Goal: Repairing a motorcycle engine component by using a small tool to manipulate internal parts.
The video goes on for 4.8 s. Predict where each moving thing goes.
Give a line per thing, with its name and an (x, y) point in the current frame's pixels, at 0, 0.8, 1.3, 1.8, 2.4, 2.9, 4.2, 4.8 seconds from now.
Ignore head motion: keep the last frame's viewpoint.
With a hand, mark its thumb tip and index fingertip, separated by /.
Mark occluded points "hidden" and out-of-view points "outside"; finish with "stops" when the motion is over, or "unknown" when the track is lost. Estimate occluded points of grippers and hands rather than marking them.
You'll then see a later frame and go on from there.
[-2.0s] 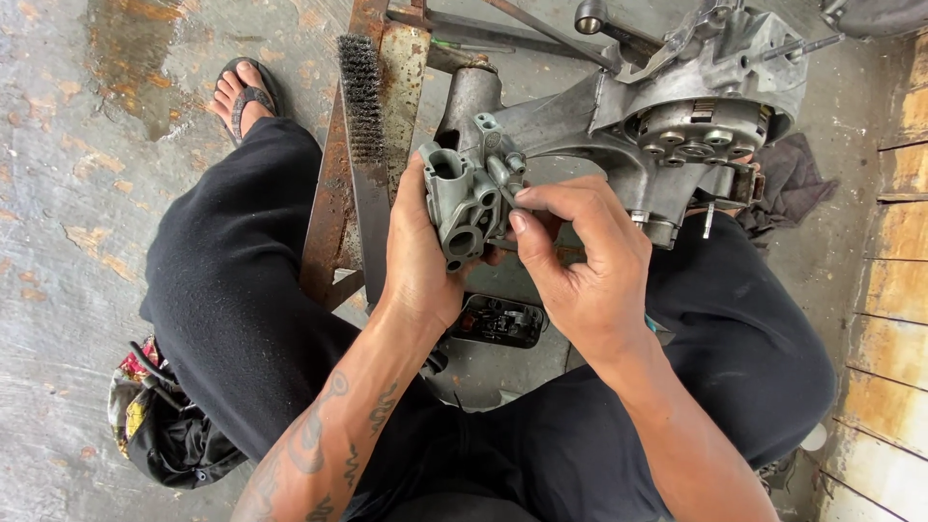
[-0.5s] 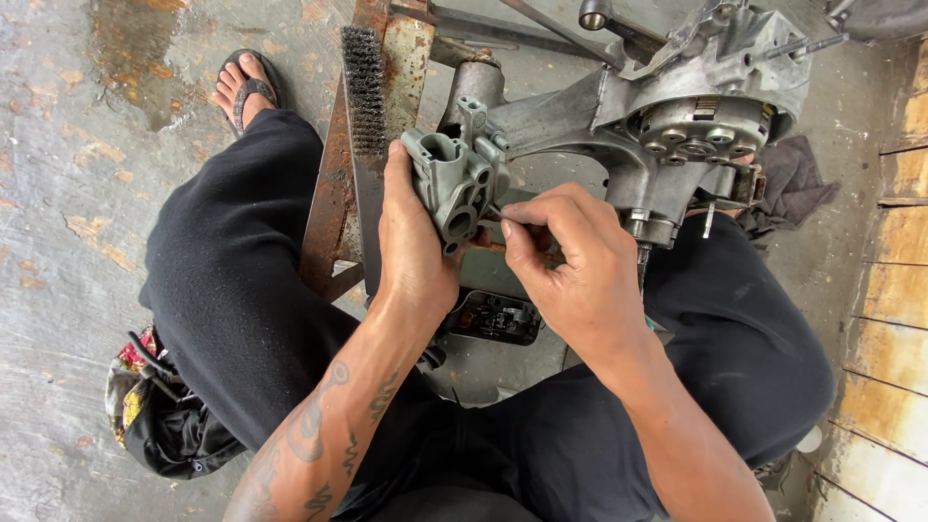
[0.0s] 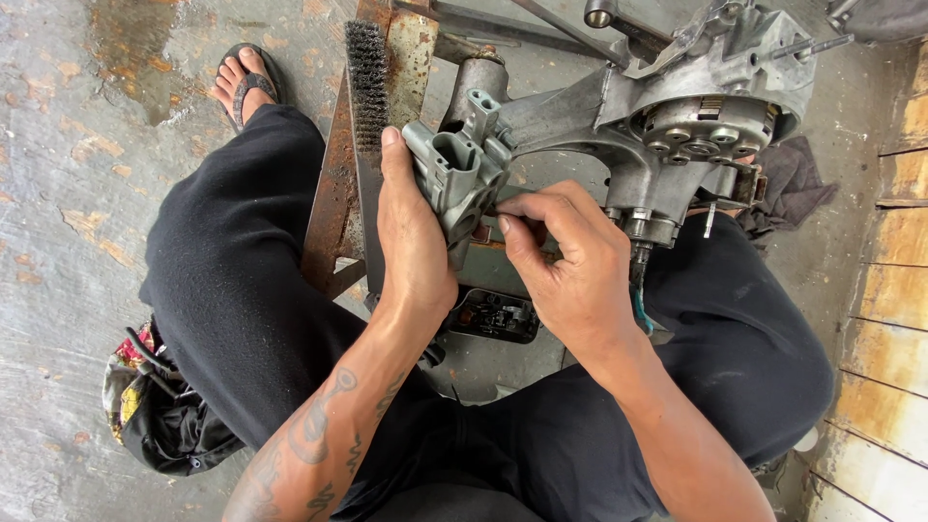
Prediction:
grey metal carburetor body: (460, 167) (462, 167) (461, 192) (483, 204) (494, 206) (484, 190) (491, 163) (495, 164)
small thin dark tool: (490, 215) (498, 212) (542, 200) (605, 166) (573, 205) (559, 205) (538, 192) (545, 196)
left hand: (386, 138)/(444, 157) (396, 145)/(451, 153) (414, 150)/(475, 164) (416, 130)/(462, 172) (412, 148)/(451, 175) (419, 135)/(493, 162) (520, 174)/(500, 120) (523, 174)/(506, 123)
right hand: (510, 215)/(506, 211) (516, 205)/(517, 208) (553, 207)/(569, 199) (620, 179)/(637, 155) (594, 216)/(594, 190) (584, 207)/(577, 198) (559, 191)/(552, 183) (566, 186)/(557, 183)

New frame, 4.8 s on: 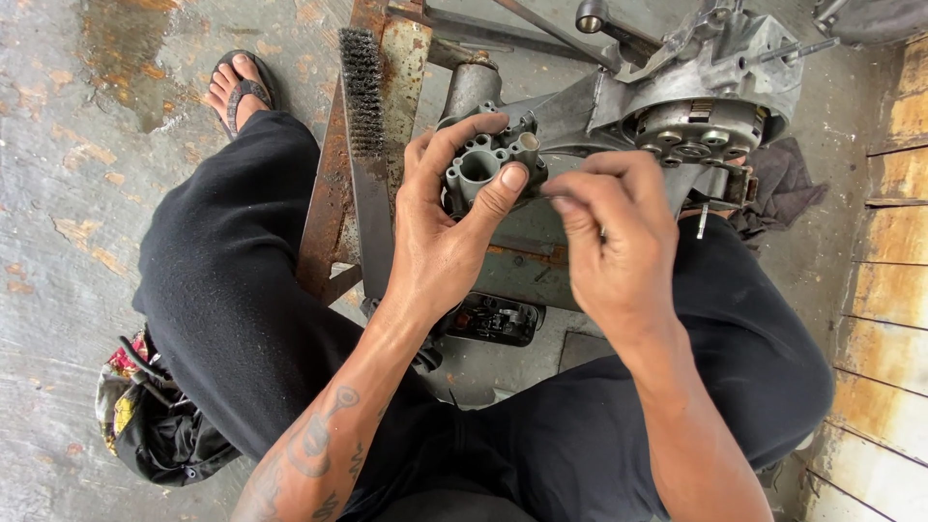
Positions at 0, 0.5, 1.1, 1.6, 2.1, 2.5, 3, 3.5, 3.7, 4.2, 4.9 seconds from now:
small thin dark tool: (539, 197) (510, 226) (503, 231) (501, 234) (507, 213) (501, 215) (485, 232) (492, 224) (491, 235) (521, 219) (541, 225)
left hand: (518, 175)/(500, 125) (513, 173)/(501, 127) (508, 163)/(505, 138) (500, 161)/(499, 144) (431, 129)/(474, 144) (435, 131)/(477, 141) (456, 138)/(481, 136) (474, 157)/(478, 135) (483, 159)/(475, 132) (510, 166)/(483, 133) (508, 165)/(481, 117)
right hand: (561, 187)/(551, 185) (524, 220)/(519, 219) (519, 224)/(513, 227) (513, 223)/(509, 229) (536, 207)/(520, 200) (533, 212)/(516, 205) (511, 226)/(495, 224) (523, 215)/(506, 215) (514, 239)/(505, 237) (543, 222)/(539, 222) (560, 219)/(549, 217)

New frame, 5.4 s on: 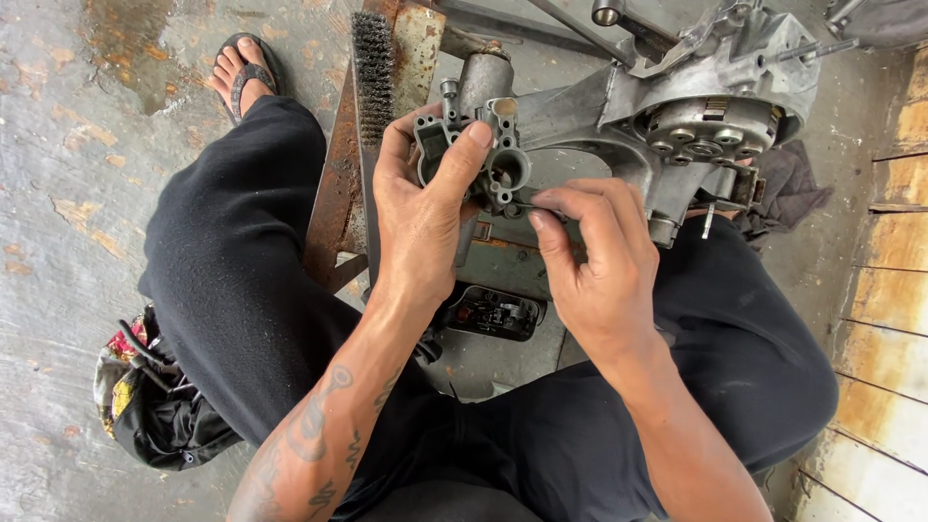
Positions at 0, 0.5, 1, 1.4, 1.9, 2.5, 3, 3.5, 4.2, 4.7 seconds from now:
grey metal carburetor body: (476, 152) (473, 151) (470, 152) (467, 153) (465, 154) (462, 153) (465, 155) (453, 153) (458, 155) (490, 182)
small thin dark tool: (525, 206) (512, 213) (498, 235) (525, 201) (502, 210) (513, 188) (510, 198) (497, 204) (502, 224) (547, 206)
left hand: (479, 132)/(447, 116) (473, 134)/(439, 118) (445, 118)/(435, 118) (443, 118)/(433, 121) (437, 128)/(423, 119) (428, 122)/(420, 119) (437, 126)/(426, 121) (419, 126)/(413, 119) (424, 126)/(417, 123) (463, 133)/(462, 136)
right hand: (541, 207)/(545, 200) (532, 213)/(522, 206) (505, 244)/(510, 234) (550, 203)/(541, 194) (518, 211)/(515, 201) (560, 191)/(526, 198) (543, 191)/(525, 200) (520, 206)/(511, 204) (520, 221)/(520, 216) (572, 208)/(572, 201)

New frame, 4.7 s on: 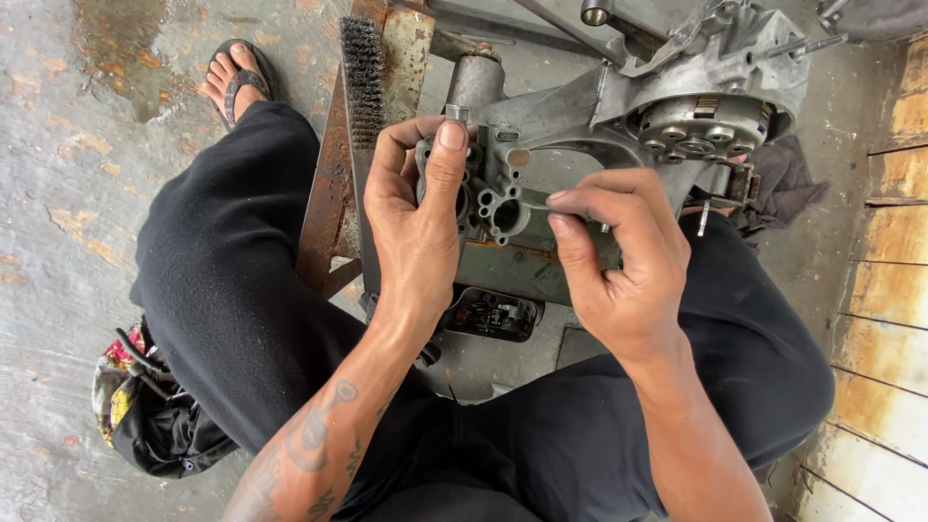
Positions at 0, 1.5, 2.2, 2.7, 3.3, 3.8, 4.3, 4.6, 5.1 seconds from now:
grey metal carburetor body: (480, 184) (476, 193) (473, 188) (471, 187) (516, 230) (522, 232) (518, 228) stops
small thin dark tool: (538, 207) (521, 222) (513, 204) (511, 204) (567, 185) (566, 191) stops
left hand: (451, 135)/(452, 138) (451, 138)/(454, 156) (455, 142)/(450, 144) (454, 140)/(448, 144) (549, 196)/(564, 167) (554, 202)/(566, 174) stops
right hand: (563, 209)/(563, 202) (547, 222)/(543, 215) (527, 206)/(524, 196) (523, 208)/(527, 190) (583, 184)/(588, 181) (584, 186)/(587, 191) (573, 198)/(583, 191) (571, 203)/(588, 198) (570, 200)/(582, 189)

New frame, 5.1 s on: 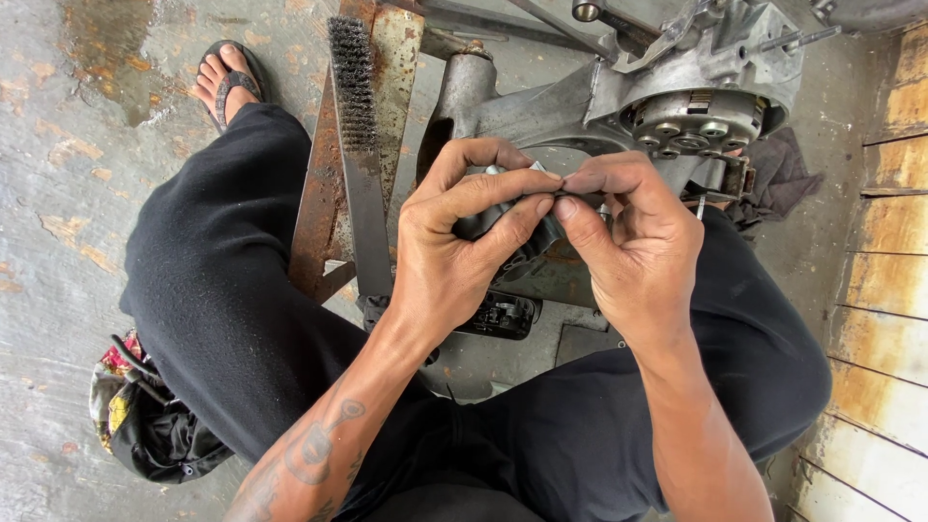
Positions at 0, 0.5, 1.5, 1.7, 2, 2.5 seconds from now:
right hand: (562, 199)/(573, 187) (581, 193)/(582, 176) (568, 199)/(571, 185) stops

